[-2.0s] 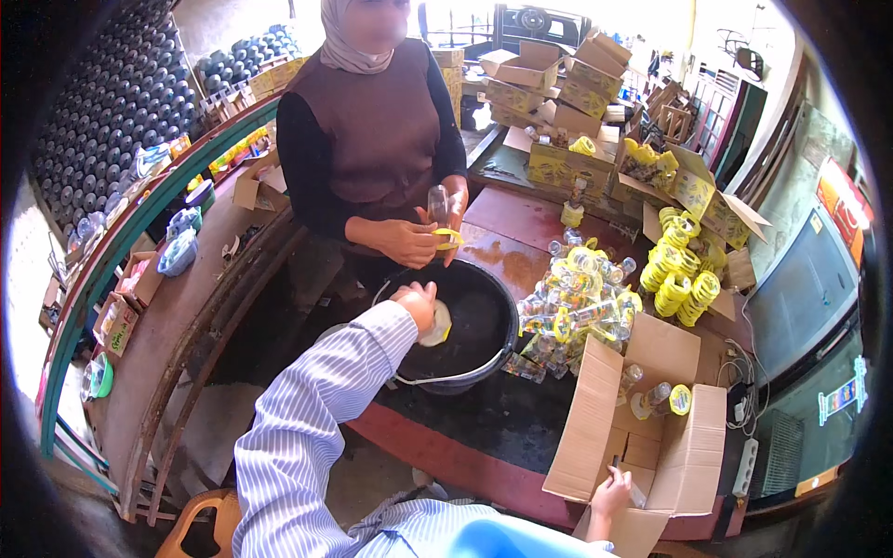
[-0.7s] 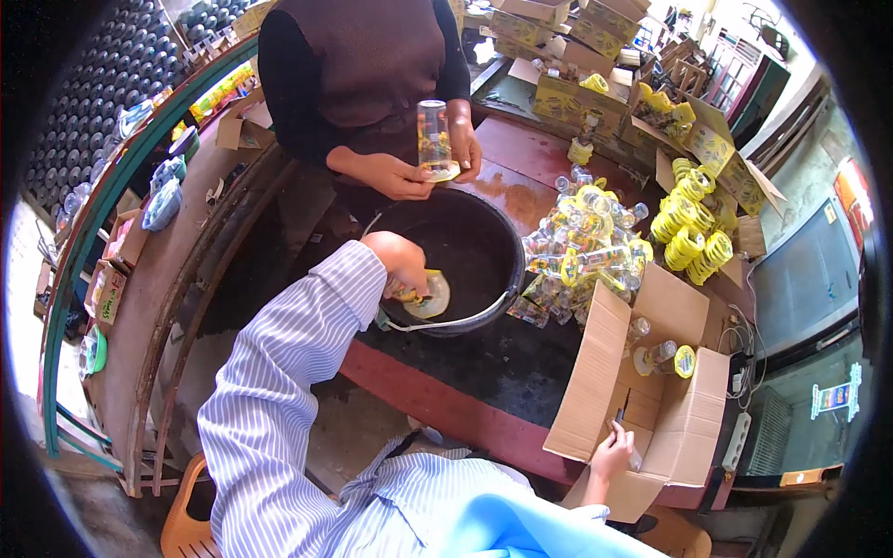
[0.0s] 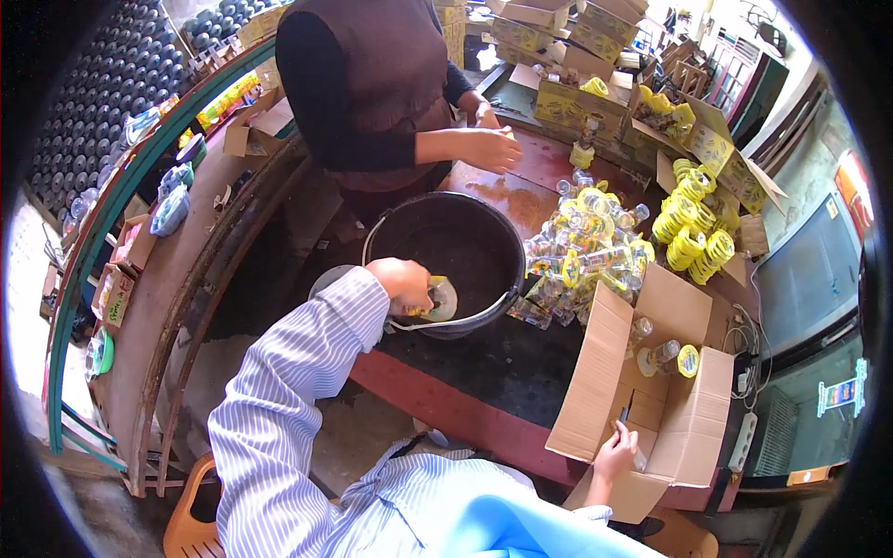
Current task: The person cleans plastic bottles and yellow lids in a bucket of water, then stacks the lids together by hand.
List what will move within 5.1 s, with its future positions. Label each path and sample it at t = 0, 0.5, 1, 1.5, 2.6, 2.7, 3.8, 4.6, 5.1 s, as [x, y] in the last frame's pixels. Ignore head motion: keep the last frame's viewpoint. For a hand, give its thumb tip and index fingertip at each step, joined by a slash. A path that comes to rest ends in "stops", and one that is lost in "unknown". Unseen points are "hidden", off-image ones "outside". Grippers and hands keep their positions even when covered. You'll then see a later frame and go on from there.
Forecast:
clear plastic cup with yellow lid: [431, 297] [459, 228] [425, 269] hidden hidden hidden hidden hidden hidden
clear plastic cup with yellow lid: [638, 332] [638, 332] [638, 332] [638, 332] [623, 350] [623, 352] [571, 373] [432, 250] [448, 271]
metal cutter blade: [622, 418] [622, 420] [617, 417] [615, 423] [611, 419] [612, 419] [586, 337] [571, 329] [522, 289]
left hand: [430, 310]/[423, 287] [449, 251]/[443, 203] [422, 287]/[406, 256] [606, 231]/[585, 200] [629, 344]/[628, 320] [630, 346]/[629, 322] [549, 397]/[563, 345] [453, 260]/[448, 241] [466, 289]/[452, 254]
right hand: [617, 431]/[617, 421] [616, 431]/[617, 421] [612, 429]/[613, 419] [607, 436]/[611, 426] [597, 436]/[607, 423] [598, 435]/[607, 423] [560, 357]/[586, 328] [572, 343]/[576, 319] [531, 310]/[538, 292]

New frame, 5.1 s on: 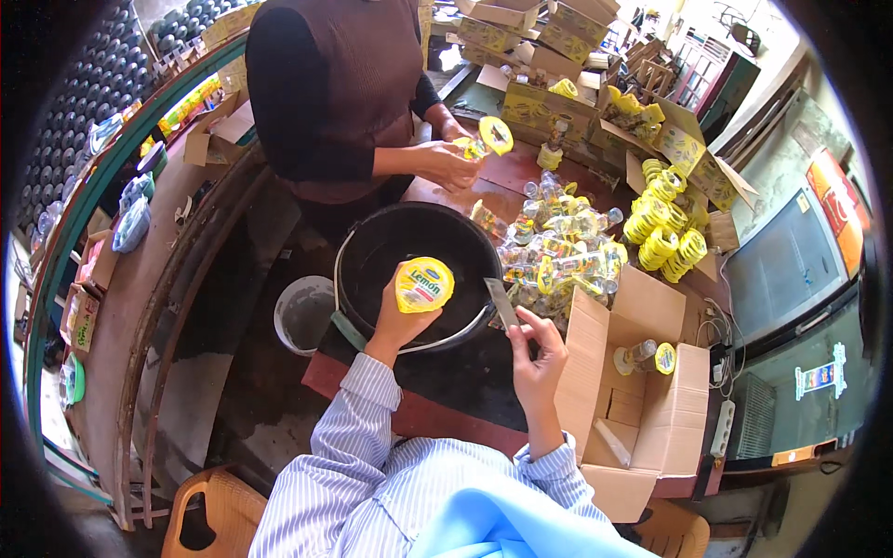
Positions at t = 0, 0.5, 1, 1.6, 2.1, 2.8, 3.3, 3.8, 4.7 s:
metal cutter blade: [502, 304] [453, 288] [443, 287] [438, 288] [437, 289] [437, 295] [453, 290] [456, 278] [455, 297]
left hand: [441, 303]/[425, 267] [456, 315]/[436, 272] [453, 306]/[435, 269] [452, 306]/[433, 270] [451, 305]/[433, 270] [450, 305]/[429, 268] [450, 303]/[417, 268] [458, 317]/[435, 269] [459, 310]/[381, 240]
right hand: [513, 325]/[519, 307] [465, 304]/[466, 282] [461, 313]/[455, 291] [456, 316]/[449, 296] [456, 319]/[447, 298] [459, 322]/[449, 305] [476, 310]/[470, 293] [469, 295]/[467, 275] [467, 319]/[467, 296]

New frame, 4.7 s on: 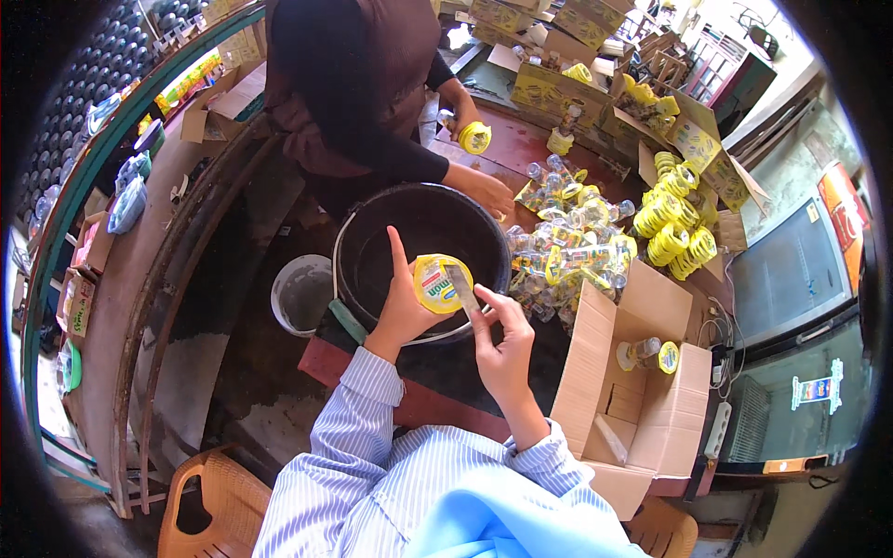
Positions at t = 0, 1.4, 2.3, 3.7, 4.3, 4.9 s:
clear plastic cup with yellow lid: [441, 283] [443, 286] [440, 283] [383, 249] [365, 238] [373, 232]
metal cutter blade: [462, 287] [449, 288] [444, 287] [609, 409] stops
left hand: [464, 300]/[384, 223] [465, 302]/[392, 225] [462, 299]/[390, 224] [410, 257]/[456, 218] [400, 246]/[420, 230] [397, 250]/[422, 235]
right hand: [473, 311]/[474, 288] [467, 311]/[458, 293] [469, 309]/[458, 292] [606, 421]/[612, 414] stops

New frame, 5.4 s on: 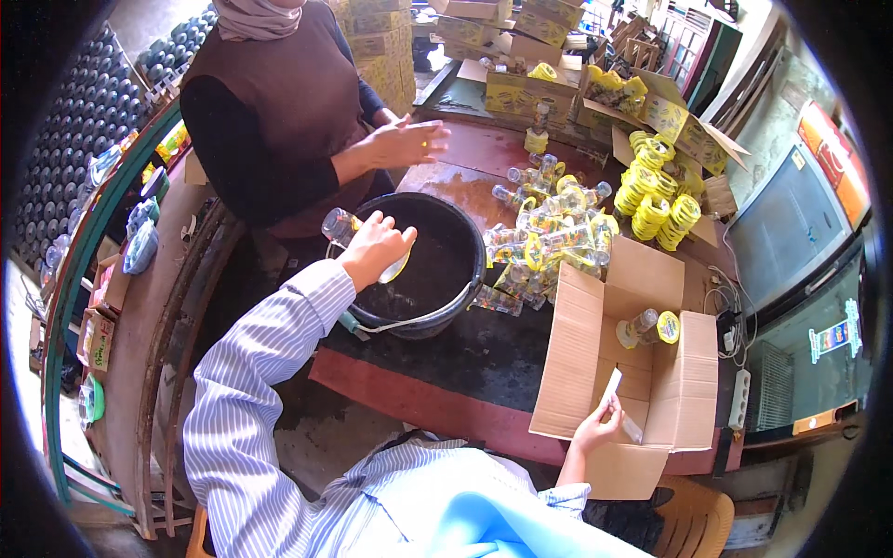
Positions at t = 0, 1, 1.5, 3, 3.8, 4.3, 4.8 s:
clear plastic cup with yellow lid: [359, 239] [358, 230] [358, 227] [376, 235] [385, 253] [401, 264] [400, 241]
left hand: [381, 253]/[402, 235] [383, 243]/[403, 227] [384, 238]/[404, 221] [385, 265]/[392, 231] [383, 275]/[377, 244] [378, 285]/[395, 244] [392, 251]/[379, 230]

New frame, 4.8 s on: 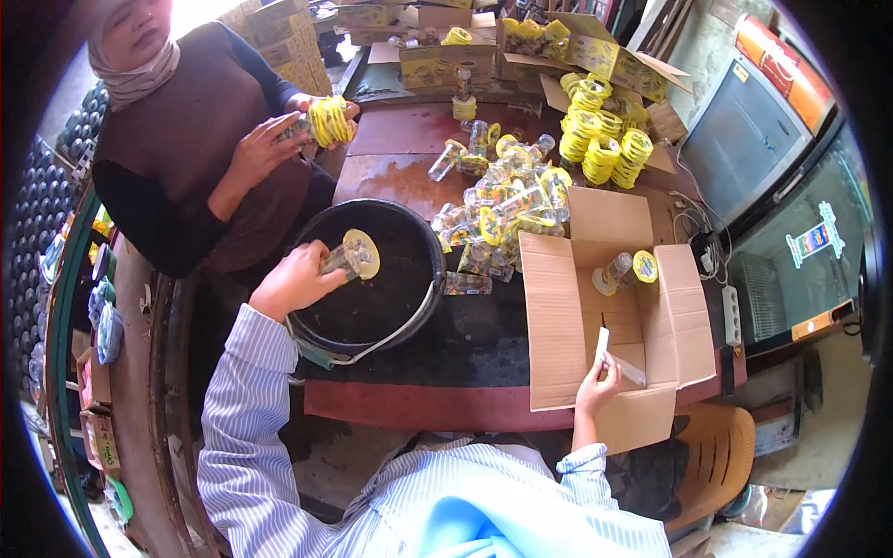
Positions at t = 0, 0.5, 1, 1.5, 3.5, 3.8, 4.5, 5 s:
clear plastic cup with yellow lid: [349, 258] [337, 322] [341, 320] [341, 314] hidden hidden hidden hidden
clear plastic cup with yellow lid: [613, 272] [613, 272] [613, 272] [613, 272] [605, 284] [601, 303] [543, 350] [467, 332]
metal cutter blade: [601, 346] [599, 347] [600, 346] [599, 346] [638, 377] [634, 360] [597, 329] [494, 293]
left hand: [344, 272]/[325, 253] [339, 318]/[328, 302] [339, 313]/[327, 301] [339, 321]/[327, 307] [605, 282]/[601, 258] [600, 287]/[583, 268] [527, 373]/[530, 330] [493, 351]/[482, 314]
right hand: [602, 357]/[605, 350] [600, 357]/[602, 349] [599, 356]/[601, 346] [600, 356]/[602, 348] [635, 390]/[638, 384] [636, 374]/[640, 368] [606, 325]/[606, 309] [521, 319]/[514, 290]

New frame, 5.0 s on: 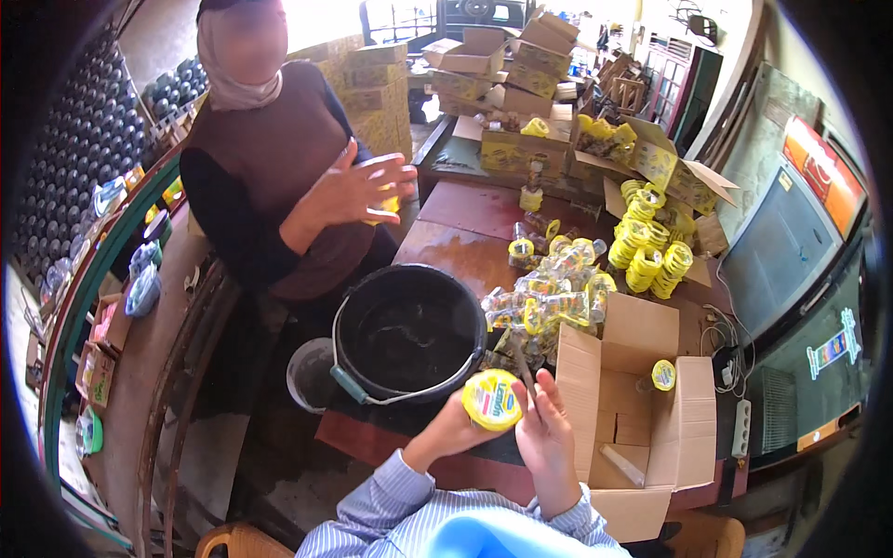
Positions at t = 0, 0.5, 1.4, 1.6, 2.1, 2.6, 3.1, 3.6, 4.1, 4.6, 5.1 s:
clear plastic cup with yellow lid: [493, 400] [397, 329] [398, 334] [398, 334] [399, 335] [406, 335] [404, 334] [400, 331] [426, 340] stops
metal cutter blade: [525, 371] [468, 338] [400, 330] [399, 330] [401, 332] [407, 332] [413, 340] [443, 339] [447, 326] [441, 340] [430, 333]
left hand: [511, 423]/[508, 388] [425, 340]/[399, 310] [423, 341]/[396, 315] [424, 342]/[396, 316] [424, 343]/[396, 315] [428, 345]/[402, 316] [431, 346]/[401, 317] [420, 340]/[386, 316] [443, 359]/[422, 319] [444, 361]/[409, 307] [440, 355]/[382, 295]
right hand: [543, 397]/[542, 372] [482, 360]/[486, 338] [418, 348]/[412, 333] [417, 348]/[411, 333] [420, 348]/[412, 335] [426, 350]/[416, 338] [438, 364]/[427, 349] [464, 355]/[456, 340] [463, 341]/[461, 323] [459, 354]/[455, 336] [449, 353]/[443, 338]

